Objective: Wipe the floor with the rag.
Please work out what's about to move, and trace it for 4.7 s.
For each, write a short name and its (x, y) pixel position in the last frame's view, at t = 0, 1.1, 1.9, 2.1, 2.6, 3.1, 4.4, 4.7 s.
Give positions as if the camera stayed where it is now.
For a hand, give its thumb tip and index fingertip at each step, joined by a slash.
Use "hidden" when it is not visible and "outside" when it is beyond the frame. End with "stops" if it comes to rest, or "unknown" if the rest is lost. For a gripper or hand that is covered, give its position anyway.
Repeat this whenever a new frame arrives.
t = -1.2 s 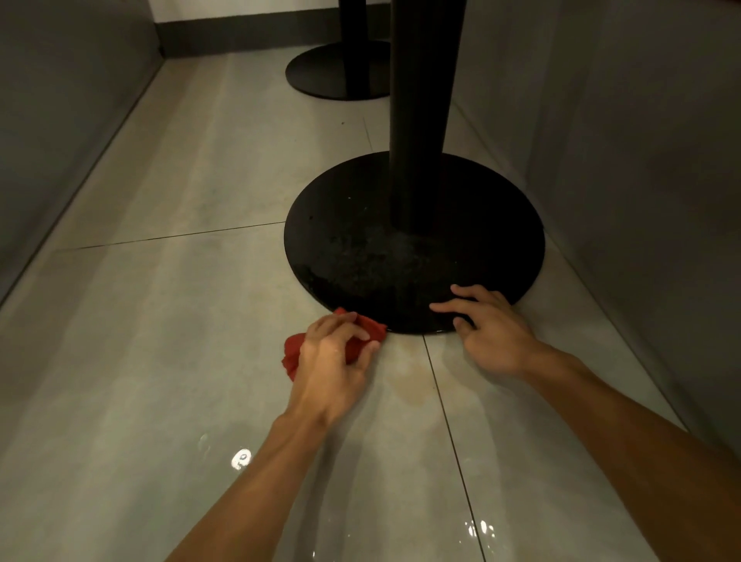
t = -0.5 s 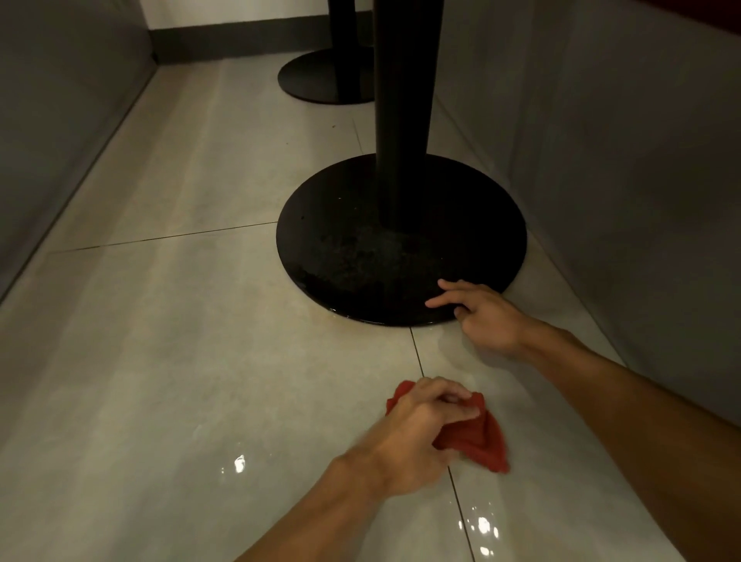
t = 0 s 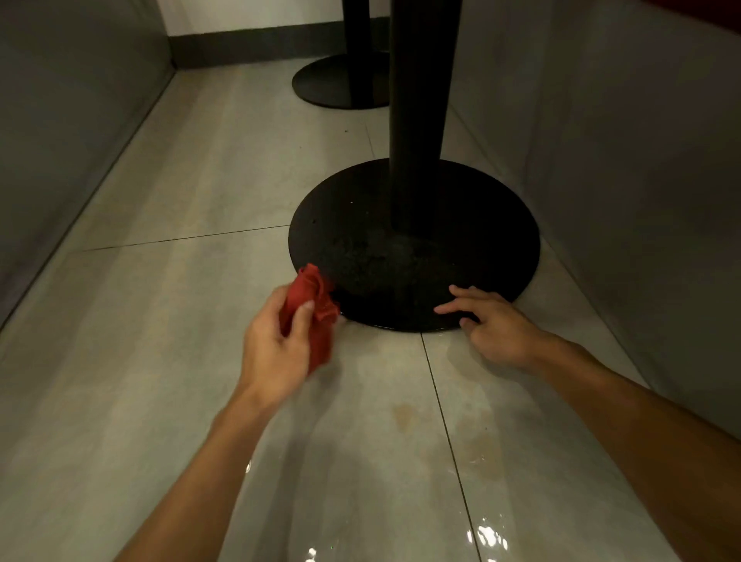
red rag: (310, 315) (334, 337) (515, 526) (395, 416) (335, 328) (491, 538) outside (436, 513)
left hand: (308, 301)/(316, 290) (365, 336)/(353, 316) (523, 521)/(523, 502) (388, 373)/(402, 381) (361, 333)/(356, 312) outside/(532, 537) outside (417, 528)/(427, 494)
right hand: (463, 318)/(434, 306) (449, 323)/(430, 307) (460, 320)/(435, 309) (456, 324)/(432, 310) (462, 323)/(432, 308) (486, 356)/(460, 340) outside (529, 488)/(510, 469)

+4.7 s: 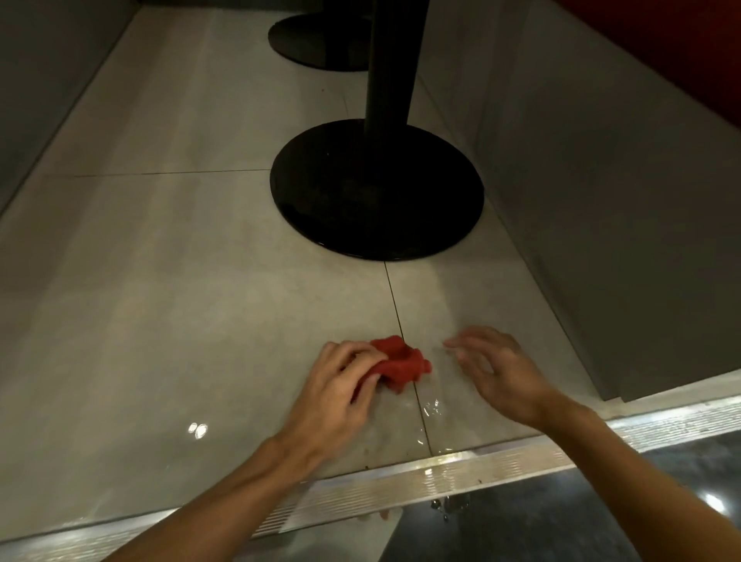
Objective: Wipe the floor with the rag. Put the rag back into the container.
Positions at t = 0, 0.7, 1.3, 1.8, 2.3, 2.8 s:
red rag: (391, 364) (462, 418) outside hidden hidden hidden
left hand: (377, 373)/(385, 354) (458, 413)/(470, 403) outside unknown
right hand: (456, 355)/(445, 348) (443, 380)/(430, 376) outside unknown

